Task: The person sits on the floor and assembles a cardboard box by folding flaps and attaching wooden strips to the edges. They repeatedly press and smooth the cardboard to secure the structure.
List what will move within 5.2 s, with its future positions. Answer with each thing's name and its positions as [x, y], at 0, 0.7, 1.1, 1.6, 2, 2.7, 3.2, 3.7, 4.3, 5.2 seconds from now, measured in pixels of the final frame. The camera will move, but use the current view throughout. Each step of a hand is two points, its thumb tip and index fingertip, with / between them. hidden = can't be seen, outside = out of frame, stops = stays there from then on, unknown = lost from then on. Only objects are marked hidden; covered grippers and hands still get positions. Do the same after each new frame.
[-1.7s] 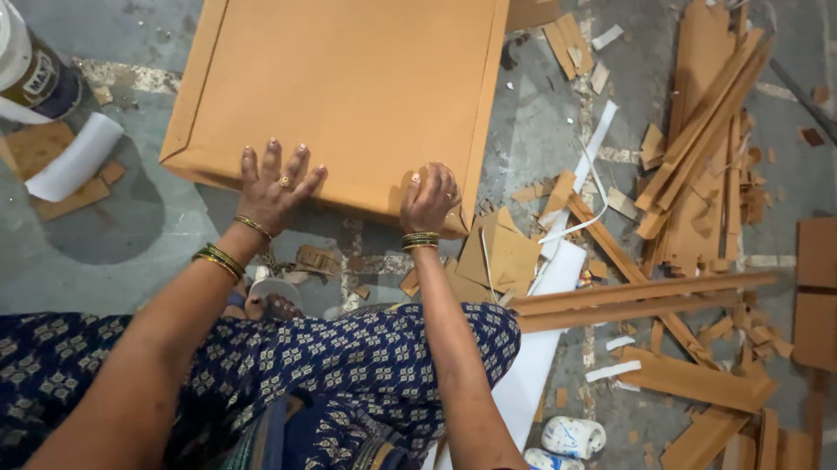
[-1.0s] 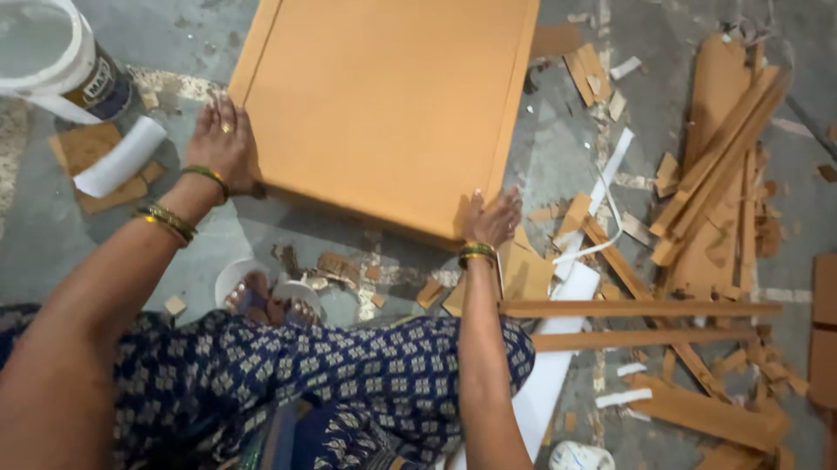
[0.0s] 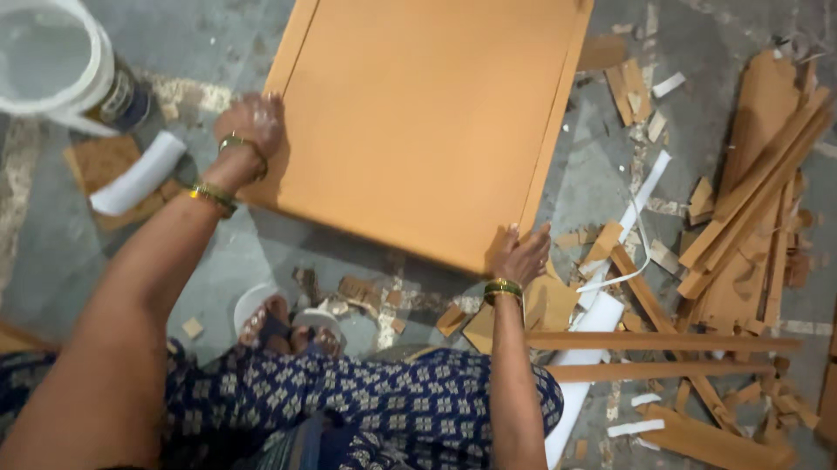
left hand: [272, 97]/[261, 117] [277, 63]/[273, 96] [277, 50]/[261, 68] [284, 22]/[278, 49] [244, 122]/[236, 109] [324, 207]/[323, 173] [408, 251]/[416, 202] [426, 262]/[465, 210] [361, 212]/[390, 197] [315, 193]/[337, 170]
right hand: [511, 228]/[550, 225] [539, 205]/[541, 212] [524, 199]/[539, 209] [522, 203]/[534, 211] [535, 198]/[552, 207] [434, 217]/[472, 195] [454, 200]/[487, 186] [461, 213]/[486, 201] [468, 208]/[496, 196] [450, 201]/[476, 187]

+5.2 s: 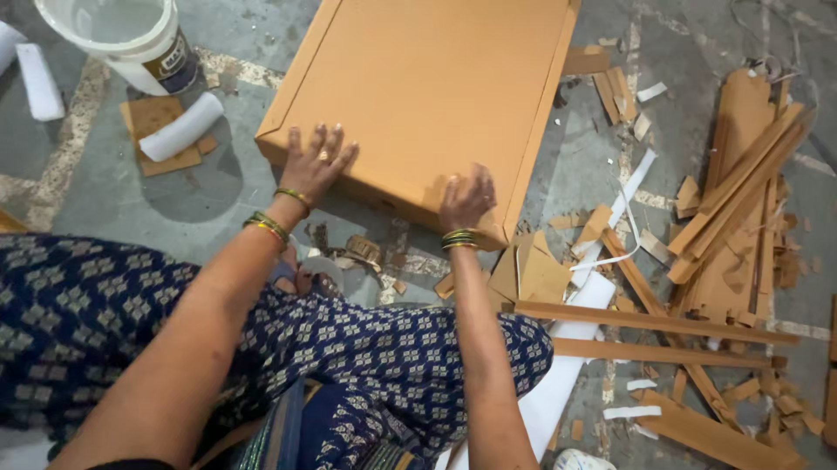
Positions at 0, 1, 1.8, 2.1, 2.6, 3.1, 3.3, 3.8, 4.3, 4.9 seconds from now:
left hand: [333, 164]/[354, 144] [427, 223]/[447, 196] [440, 226]/[456, 201] [460, 229]/[482, 194] [462, 235]/[486, 190] [324, 201]/[351, 133] [326, 195]/[356, 131] [287, 171]/[313, 105] [284, 171]/[314, 108] [290, 197]/[281, 108]
right hand: [454, 178]/[478, 165] [464, 187]/[484, 177] [481, 179]/[497, 172] [493, 187]/[512, 184] [496, 183]/[512, 177] [479, 191]/[496, 183] [481, 192]/[499, 185] [481, 186]/[500, 177] [477, 191]/[496, 183] [520, 215]/[550, 217]

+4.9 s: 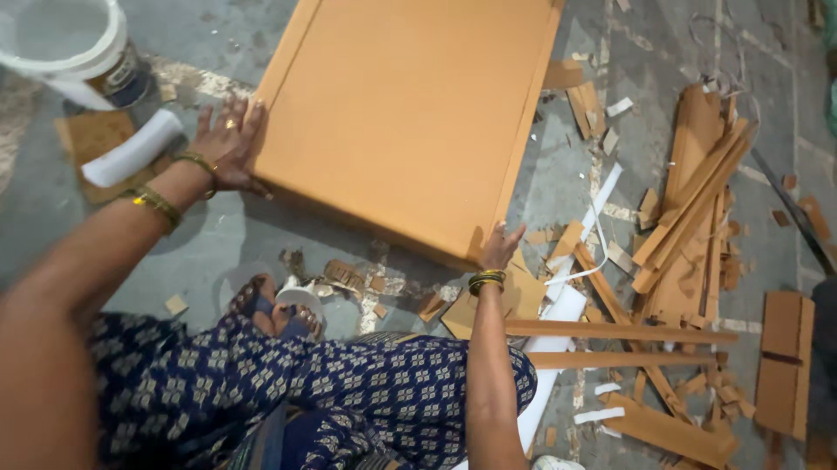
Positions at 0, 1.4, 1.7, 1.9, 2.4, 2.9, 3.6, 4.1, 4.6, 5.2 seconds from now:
left hand: [266, 201]/[255, 104] [312, 74]/[281, 43] [306, 65]/[275, 35] [294, 71]/[258, 36] [477, 213]/[496, 187] [517, 157]/[515, 125] [518, 107]/[523, 81] [491, 210]/[506, 184] [368, 157]/[372, 115] [362, 178]/[368, 154]
right hand: [502, 219]/[529, 220] [539, 83]/[570, 91] [534, 109]/[562, 125] [518, 155]/[541, 170] [519, 201]/[533, 204] [523, 199]/[534, 199] [520, 196]/[536, 201] [520, 186]/[540, 192] [515, 181]/[537, 188] [544, 184]/[517, 153]

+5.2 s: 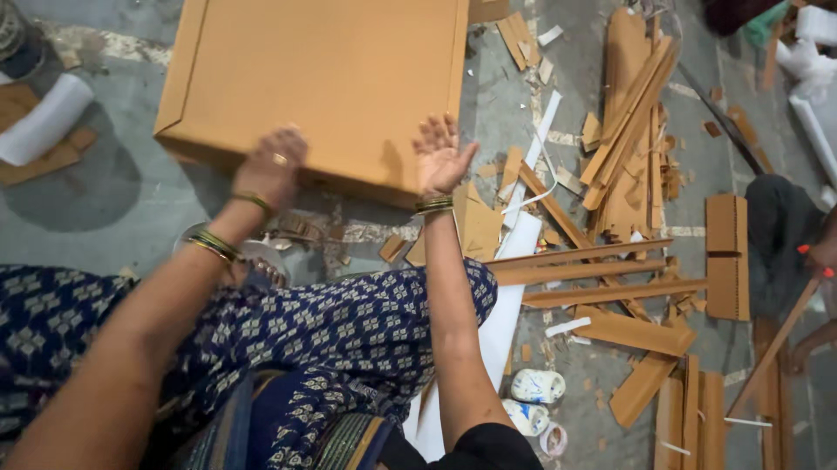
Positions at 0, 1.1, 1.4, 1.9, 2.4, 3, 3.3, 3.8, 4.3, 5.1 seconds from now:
small torn corrugated cardboard scrap: [298, 228] [298, 228] [298, 228] [280, 230] [265, 230] [232, 217] [209, 210] [214, 213] stops
left hand: [290, 164]/[291, 138] [270, 183]/[250, 137] [265, 195]/[267, 162] [330, 247]/[354, 233] [248, 212]/[248, 208] [222, 199]/[182, 178] [206, 193]/[176, 189] [264, 188]/[248, 149] [291, 208]/[286, 165] [286, 154]/[271, 131]
right hand: [474, 147]/[445, 119] [474, 216]/[461, 215] [447, 215]/[440, 218] [433, 216]/[437, 215] [404, 210]/[406, 212] [356, 230]/[371, 226] [358, 246]/[365, 248] [356, 221]/[358, 216] [429, 168]/[457, 153] [431, 160]/[457, 146]

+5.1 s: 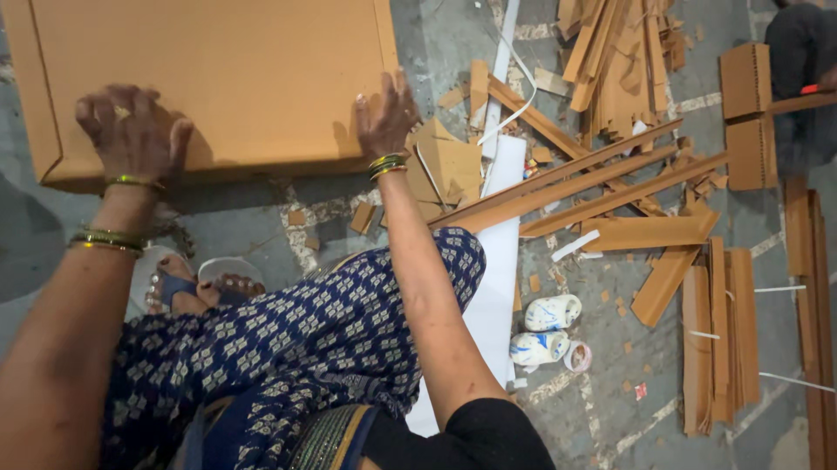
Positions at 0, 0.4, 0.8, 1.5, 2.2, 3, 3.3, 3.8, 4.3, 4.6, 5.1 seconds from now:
left hand: [181, 137]/[150, 114] [200, 143]/[158, 116] [174, 95]/[129, 63] [173, 111]/[123, 75] [101, 127]/[7, 100] [109, 68]/[30, 54] [98, 78]/[11, 56] [254, 157]/[231, 121] [254, 161]/[246, 133] [246, 175]/[242, 139] [195, 216]/[178, 179]
right hand: [361, 100]/[388, 74] [354, 114]/[380, 88] [376, 81]/[406, 65] [406, 92]/[435, 84] [412, 115]/[424, 105] [379, 115]/[406, 90] [379, 115]/[406, 89] [322, 115]/[349, 84] [311, 129]/[326, 106] [330, 114]/[348, 92] [337, 128]/[357, 108]

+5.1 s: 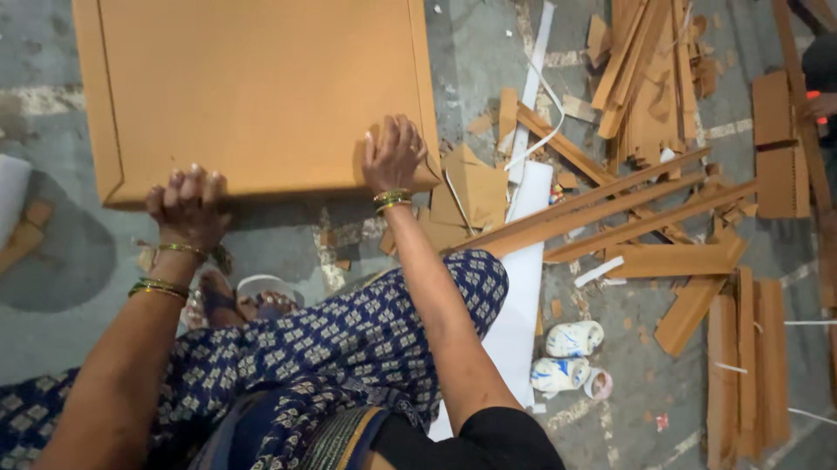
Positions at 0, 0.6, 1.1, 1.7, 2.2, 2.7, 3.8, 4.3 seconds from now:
left hand: [228, 215]/[216, 179] [259, 175]/[256, 136] [279, 171]/[280, 150] [286, 198]/[291, 152] [259, 187]/[271, 127] [237, 195]/[247, 117] [303, 184]/[284, 105] [227, 124]/[173, 61]
right hand: [369, 135]/[390, 117] [308, 129]/[319, 102] [313, 143]/[312, 120] [677, 104]/[676, 108] [396, 126]/[410, 94] [345, 159]/[343, 116] [317, 122]/[334, 91] [437, 101]/[467, 81]

